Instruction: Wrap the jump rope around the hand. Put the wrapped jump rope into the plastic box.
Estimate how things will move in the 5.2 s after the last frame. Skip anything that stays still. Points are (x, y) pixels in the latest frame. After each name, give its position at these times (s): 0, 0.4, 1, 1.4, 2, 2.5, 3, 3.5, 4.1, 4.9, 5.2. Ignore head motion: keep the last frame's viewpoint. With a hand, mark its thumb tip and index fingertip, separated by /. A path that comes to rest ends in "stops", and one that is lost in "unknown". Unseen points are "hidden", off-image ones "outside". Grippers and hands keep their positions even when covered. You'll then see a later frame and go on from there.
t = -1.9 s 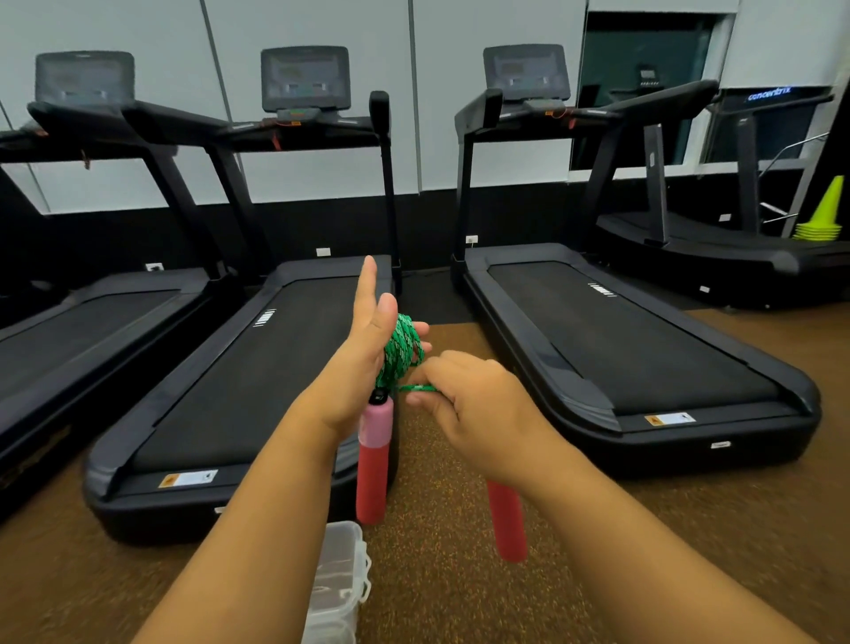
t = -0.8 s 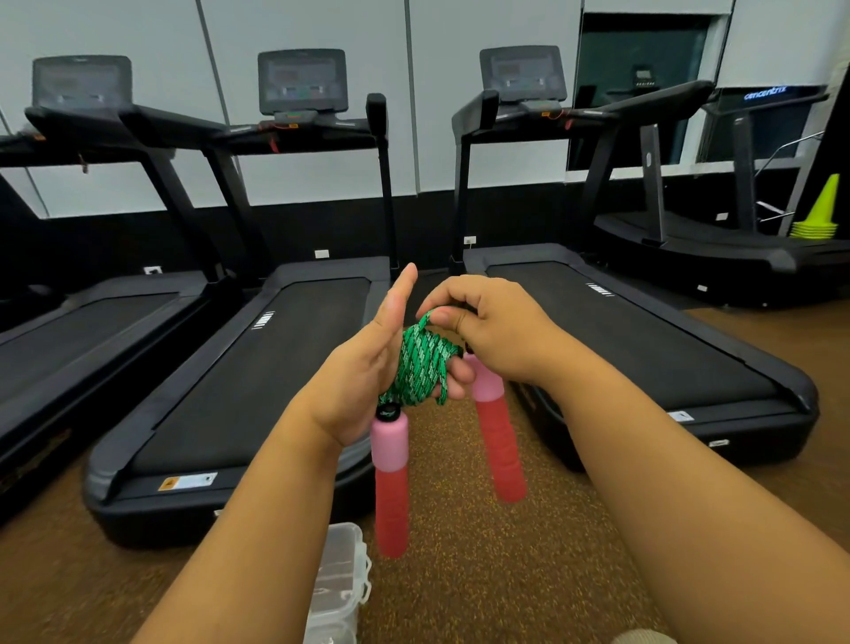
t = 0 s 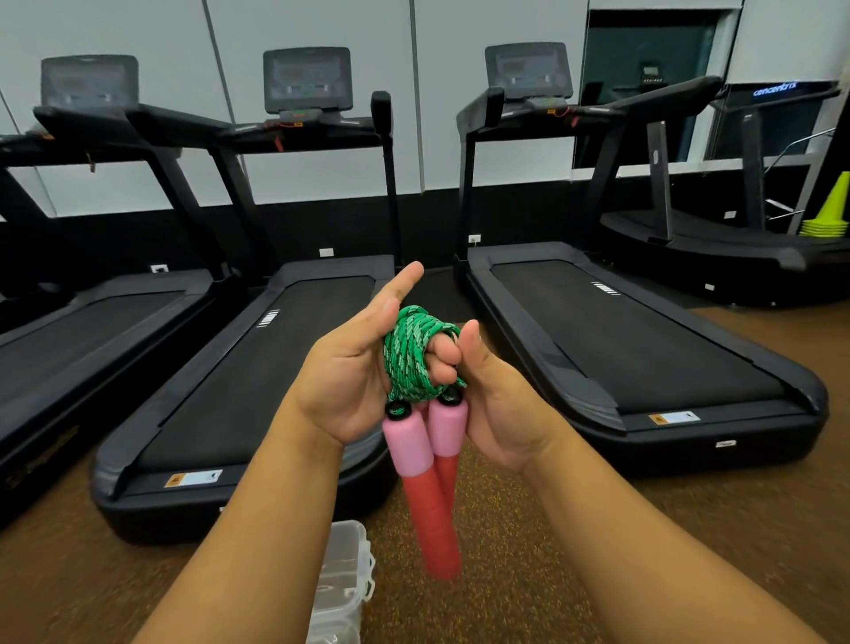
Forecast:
green jump rope with pink and red handles: (421, 388) (435, 397) (464, 416) (468, 406) (455, 411) (444, 403) (439, 418) (425, 447) (407, 445) (410, 480) (411, 484)
clear plastic box: (339, 567) (339, 567) (339, 567) (339, 567) (339, 567) (339, 567) (339, 567) (339, 567) (339, 567) (339, 567) (328, 488)
left hand: (398, 308)/(423, 269) (429, 313)/(450, 281) (454, 350)/(487, 300) (459, 364)/(472, 313) (460, 366)/(462, 316) (440, 359)/(437, 354) (405, 422)/(416, 431) (406, 430)/(413, 444) (383, 450)/(388, 454) (362, 592)/(356, 575) (357, 599)/(361, 595)
right hand: (459, 321)/(438, 367) (414, 380)/(402, 347) (442, 405)/(424, 355) (441, 391)/(447, 351) (426, 390)/(446, 362) (419, 387)/(430, 358) (413, 395)/(429, 371) (401, 436)/(411, 415) (387, 434)/(395, 423) (395, 475)/(403, 466) (395, 481)/(403, 472)

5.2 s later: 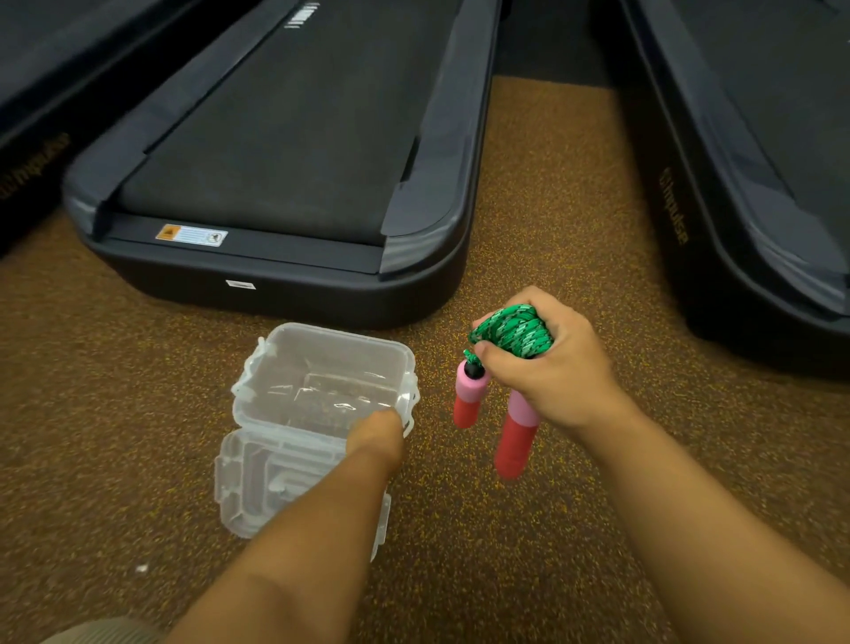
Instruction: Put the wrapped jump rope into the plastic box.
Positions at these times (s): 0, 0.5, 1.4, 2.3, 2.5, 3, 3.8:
green jump rope with pink and red handles: (506, 361) (550, 393) (494, 445) (481, 454) (479, 456) (492, 457) (486, 453)
clear plastic box: (327, 385) (432, 404) (490, 481) stops
left hand: (385, 435)/(390, 427) (404, 478)/(419, 468) (505, 504)/(492, 447) (473, 482)/(457, 421) (478, 494)/(452, 448) (469, 515)/(464, 502) (402, 436)/(399, 410)
right hand: (475, 348)/(494, 333) (524, 379)/(541, 366) (477, 436)/(492, 420) (463, 440)/(487, 423) (484, 454)/(503, 421) (488, 505)/(499, 476) (468, 469)/(460, 445)

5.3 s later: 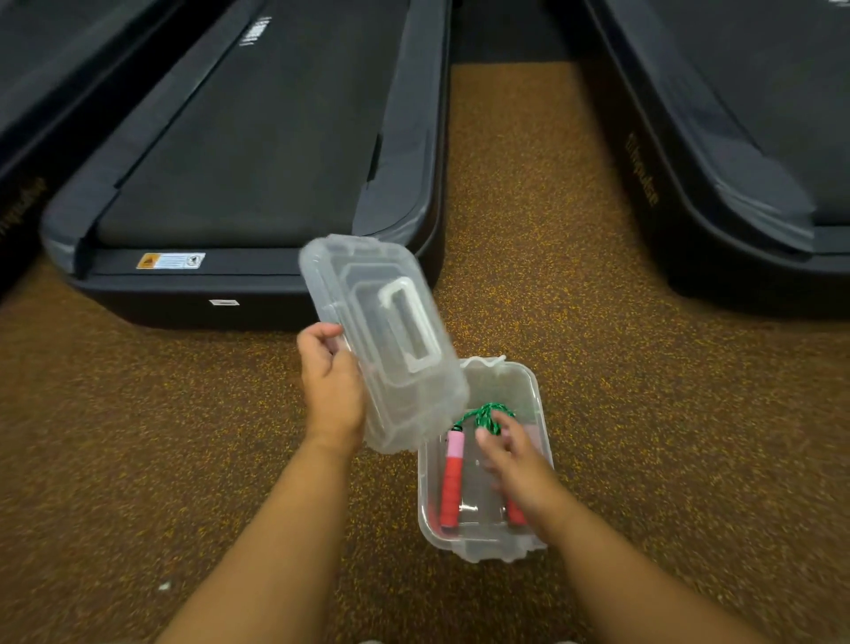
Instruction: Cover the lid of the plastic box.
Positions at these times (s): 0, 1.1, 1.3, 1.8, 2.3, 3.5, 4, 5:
green jump rope with pink and red handles: (485, 445) (482, 443) (488, 449) (469, 452) (473, 435) stops
clear plastic box: (485, 459) (484, 462) (484, 463) (469, 459) (482, 438) stops
clear plastic lid with handle: (384, 343) (481, 453) (481, 456) (466, 452) (480, 434) (484, 437) (481, 433) (477, 434)
left hand: (345, 352)/(342, 330) (429, 440)/(425, 448) (435, 470)/(444, 472) (452, 495)/(459, 492) (481, 477)/(483, 497) (394, 430)/(384, 418) (376, 443)/(376, 428) (387, 439)/(381, 437)
right hand: (474, 431)/(483, 408) (538, 494)/(549, 482) (556, 478)/(566, 469) (544, 446)/(555, 422) (550, 439)/(563, 403) (566, 448)/(582, 433) (561, 437)/(580, 421) (574, 460)/(567, 429)

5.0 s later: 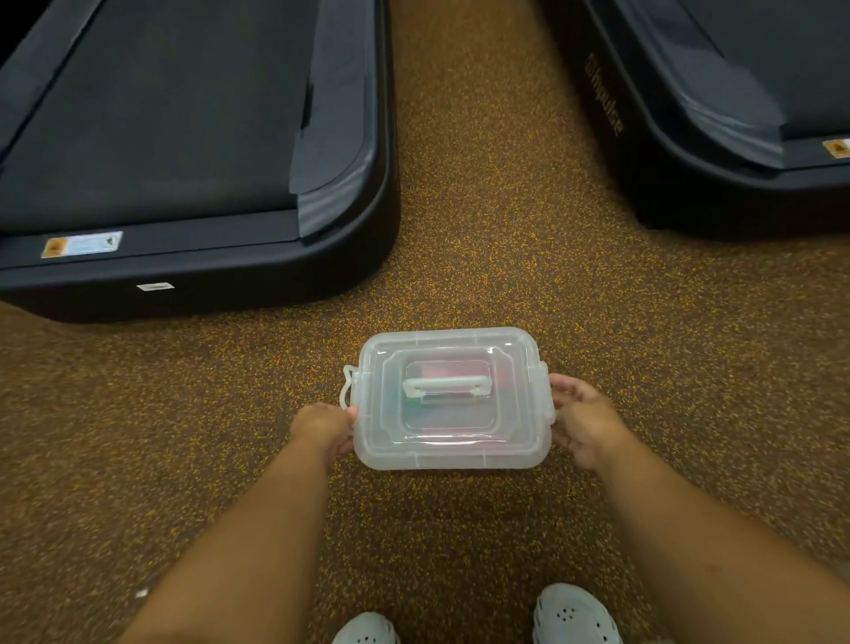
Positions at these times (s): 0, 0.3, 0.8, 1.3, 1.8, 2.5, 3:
left hand: (357, 414)/(351, 413) (347, 416)/(347, 418) (339, 416)/(337, 416) (344, 418)/(343, 417) (351, 421)/(350, 418) (387, 401)/(346, 404) (386, 403)/(351, 407)
right hand: (553, 411)/(543, 381) (546, 398)/(544, 388) (538, 395)/(535, 381) (508, 413)/(529, 378) (570, 377)/(551, 395) (529, 393)/(546, 396) (530, 398)/(555, 393)

